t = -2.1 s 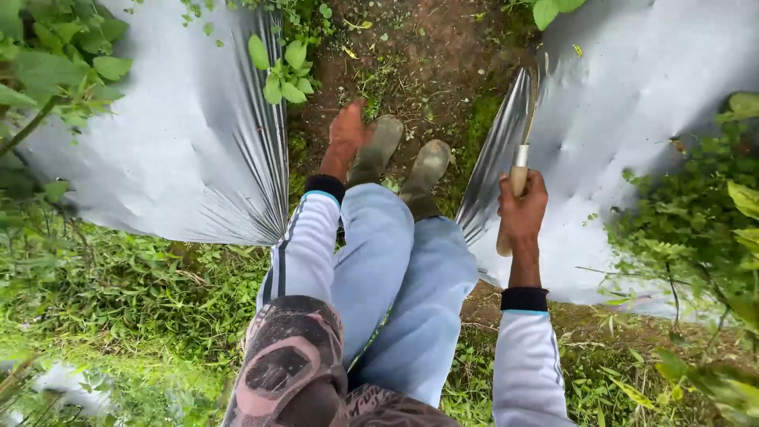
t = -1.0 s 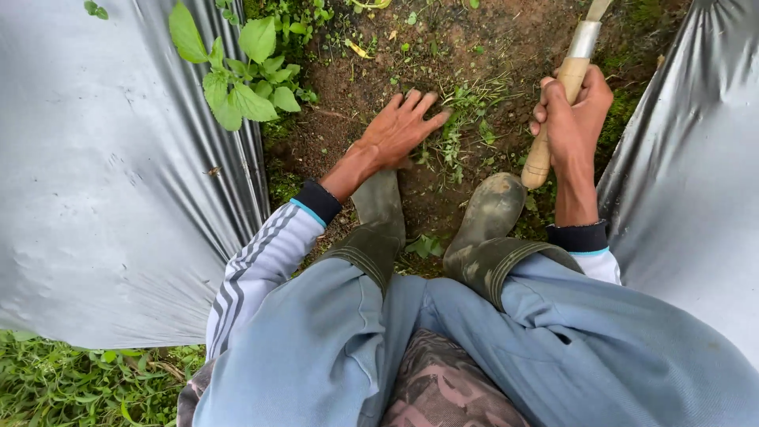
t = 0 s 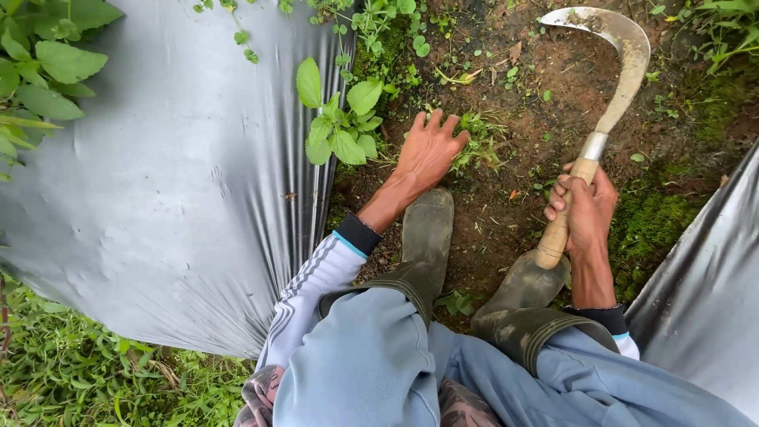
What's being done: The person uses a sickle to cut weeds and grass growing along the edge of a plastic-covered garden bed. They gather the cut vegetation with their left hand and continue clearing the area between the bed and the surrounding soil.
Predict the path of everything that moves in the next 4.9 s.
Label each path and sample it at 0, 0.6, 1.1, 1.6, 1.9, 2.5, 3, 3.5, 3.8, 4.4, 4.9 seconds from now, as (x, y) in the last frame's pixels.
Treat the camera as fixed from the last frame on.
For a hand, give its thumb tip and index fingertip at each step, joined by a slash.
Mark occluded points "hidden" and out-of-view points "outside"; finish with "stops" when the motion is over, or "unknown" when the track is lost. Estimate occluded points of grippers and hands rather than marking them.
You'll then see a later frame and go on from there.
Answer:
sickle with wooden handle: (599, 135) (539, 126) (560, 118) (589, 92) (524, 121) (491, 138) (479, 149) (502, 126) (482, 149) (512, 125) (500, 147)
pile of cut weeds and grass: (477, 140) (416, 97) (489, 154) (429, 97) (429, 97) (429, 97) (437, 117) (446, 138) stops
broad-leaved weed plant: (338, 119) (338, 119) (338, 119) (319, 140) (308, 171) (308, 185) (308, 139) (329, 181) (322, 120) (327, 120) (327, 129)
left hand: (449, 143)/(462, 141) (394, 126)/(393, 104) (468, 161)/(484, 121) (366, 130)/(369, 109) (370, 152)/(372, 141) (377, 157)/(373, 142) (377, 111)/(382, 90) (395, 143)/(397, 141) (380, 79)/(383, 71) (402, 89)/(411, 82) (386, 127)/(389, 114)
right hand: (562, 180)/(565, 167) (516, 167)/(518, 163) (539, 153)/(534, 153) (571, 124)/(542, 141) (520, 144)/(509, 169) (490, 159)/(490, 181) (484, 161)/(483, 181) (492, 152)/(486, 171) (482, 170)/(483, 187) (505, 147)/(500, 173) (493, 168)/(497, 191)

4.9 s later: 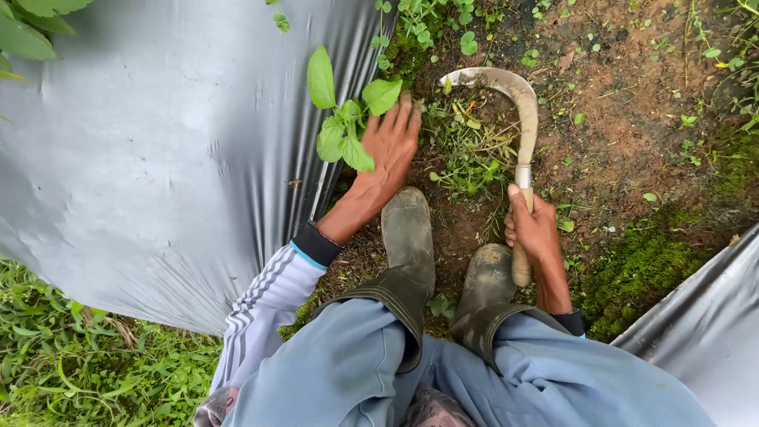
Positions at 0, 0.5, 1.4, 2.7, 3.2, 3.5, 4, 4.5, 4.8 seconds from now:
sickle with wooden handle: (524, 166) (523, 152) (482, 179) (548, 155) (549, 153) (515, 160) (507, 184) (538, 170) (530, 175)
pile of cut weeds and grass: (472, 154) (472, 154) (472, 154) (472, 154) (472, 154) (472, 154) (463, 152) (479, 155) (475, 134)
broad-leaved weed plant: (347, 116) (322, 205) (321, 208) (344, 169) (367, 176) (360, 176) (382, 183) stops
left hand: (409, 122)/(415, 109) (378, 171)/(374, 156) (378, 171)/(375, 159) (395, 131)/(402, 131) (419, 166)/(427, 164) (409, 148)/(417, 138) (462, 213)/(491, 170) (464, 164)/(483, 151) (442, 133)/(460, 120)
right hand: (513, 187)/(512, 211) (498, 184)/(491, 203) (473, 203)/(476, 218) (524, 177)/(518, 197) (524, 174)/(520, 194) (500, 191)/(503, 207) (505, 210)/(509, 221) (519, 200)/(520, 212) (518, 204)/(519, 215)

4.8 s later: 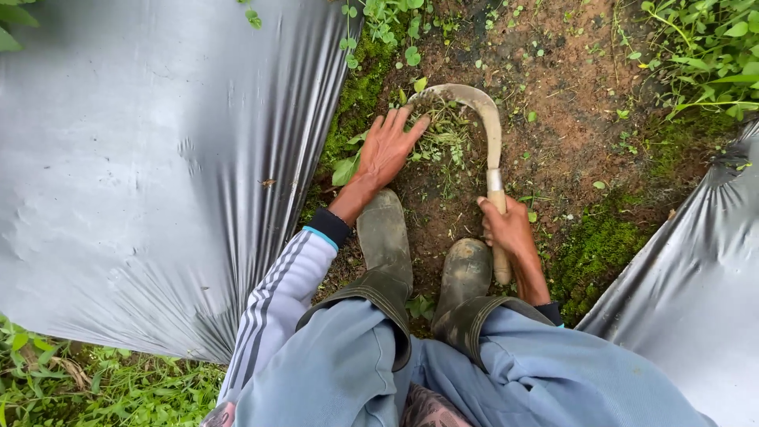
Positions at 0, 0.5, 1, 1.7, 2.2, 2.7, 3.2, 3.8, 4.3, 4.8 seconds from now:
sickle with wooden handle: (493, 170) (515, 141) (492, 178) (598, 153) (616, 147) (722, 219) (756, 202) (707, 190) (640, 208) (650, 217)
pile of cut weeds and grass: (441, 136) (447, 148) (444, 143) (491, 58) (491, 58) (491, 58) (491, 58) (491, 58) hidden hidden
broad-leaved weed plant: (349, 168) (349, 168) (360, 148) (405, 71) (405, 71) (405, 71) (405, 71) (405, 71) hidden hidden
leafy weed with long stems: hidden hidden outside outside outside outside outside (678, 60) (656, 14) outside
left hand: (410, 137)/(426, 123) (425, 168)/(442, 133) (422, 155)/(453, 127) (484, 194)/(511, 151) (466, 95)/(461, 94) (558, 96)/(561, 96) (737, 139)/(746, 125) (736, 85)/outside (697, 37)/(724, 56) (686, 23)/(707, 45)
right hand: (485, 197)/(486, 208) (490, 174)/(490, 185) (493, 217)/(493, 218) (551, 178)/(549, 187) (567, 184)/(569, 185) (651, 207)/(650, 211) (684, 185)/(674, 191) (647, 178)/(643, 186) (605, 209)/(594, 224) (611, 210)/(601, 224)

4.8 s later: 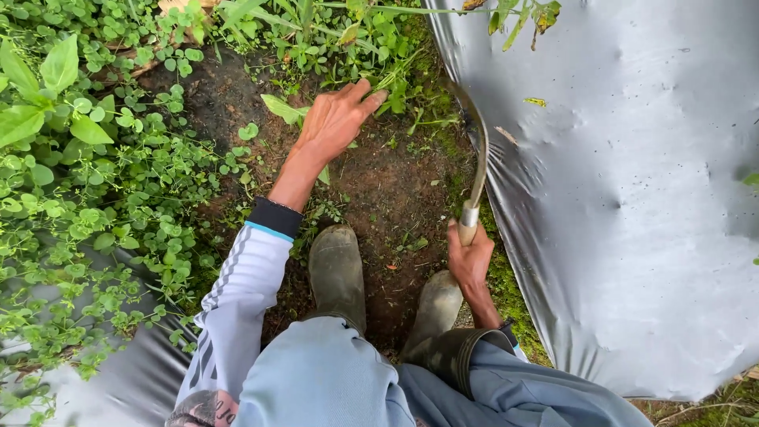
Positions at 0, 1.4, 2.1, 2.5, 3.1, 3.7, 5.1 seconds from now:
sickle with wooden handle: (473, 202) (461, 187) (449, 170) (487, 177) (455, 173) (466, 175) (458, 213)
leafy weed with long stems: (314, 119) (295, 126) (283, 138) (283, 138) (283, 138) (283, 138) (304, 130)
left hand: (351, 100)/(377, 95) (329, 118)/(355, 116) (382, 160)/(382, 91) (399, 71)/(403, 56) (386, 132)/(375, 115) (368, 123)/(374, 112) (352, 163)/(343, 144)
right hand: (448, 222)/(454, 234) (441, 211)/(444, 219) (435, 202)/(437, 206) (453, 201)/(456, 210) (439, 207)/(443, 216) (441, 210)/(443, 218) (442, 243)/(444, 251)

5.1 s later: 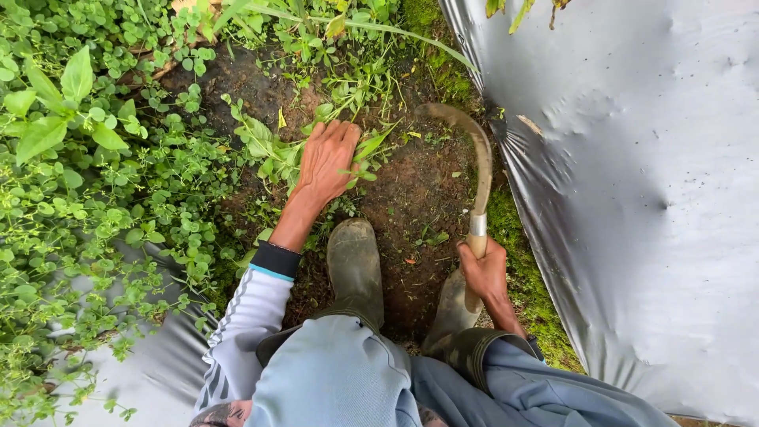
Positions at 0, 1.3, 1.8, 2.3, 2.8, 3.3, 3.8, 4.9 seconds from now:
sickle with wooden handle: (479, 211) (451, 146) (455, 171) (464, 119) (455, 134) (487, 148) (492, 141) (432, 75)
leafy weed with long stems: (275, 148) (256, 160) (225, 86) stops
left hand: (365, 160)/(355, 140) (347, 125)/(355, 109) (377, 115)/(382, 103) (372, 43)/(390, 19) (368, 100)/(382, 96) outside outside (332, 38)/(337, 35)
right hand: (460, 243)/(462, 251) (432, 188)/(432, 193) (435, 206)/(436, 212) (444, 156)/(443, 167) (445, 166)/(442, 179) (461, 177)/(460, 193) (465, 170)/(462, 181) (429, 115)/(425, 135)

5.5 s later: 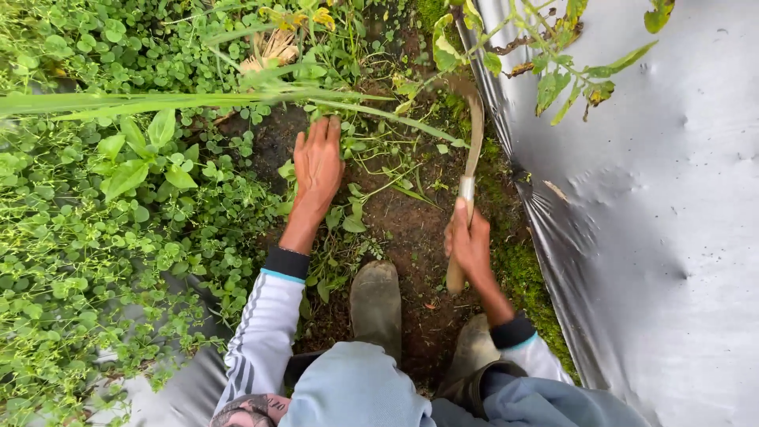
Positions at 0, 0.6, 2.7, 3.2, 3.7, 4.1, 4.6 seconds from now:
sickle with wooden handle: (468, 176) (481, 193) (507, 199) (504, 192) (501, 194) (501, 199) (489, 197)
left hand: (330, 145)/(337, 116) (438, 137)/(436, 93) (392, 152)/(400, 144) (406, 77)/(423, 71) (417, 113)/(418, 102) (420, 123)/(416, 132) (377, 121)/(386, 125)
right hand: (461, 205)/(451, 217) (467, 222)/(459, 231) (486, 222)/(475, 234) (481, 219)/(477, 227) (478, 221)/(474, 231) (478, 226)/(474, 236) (471, 230)/(464, 241)

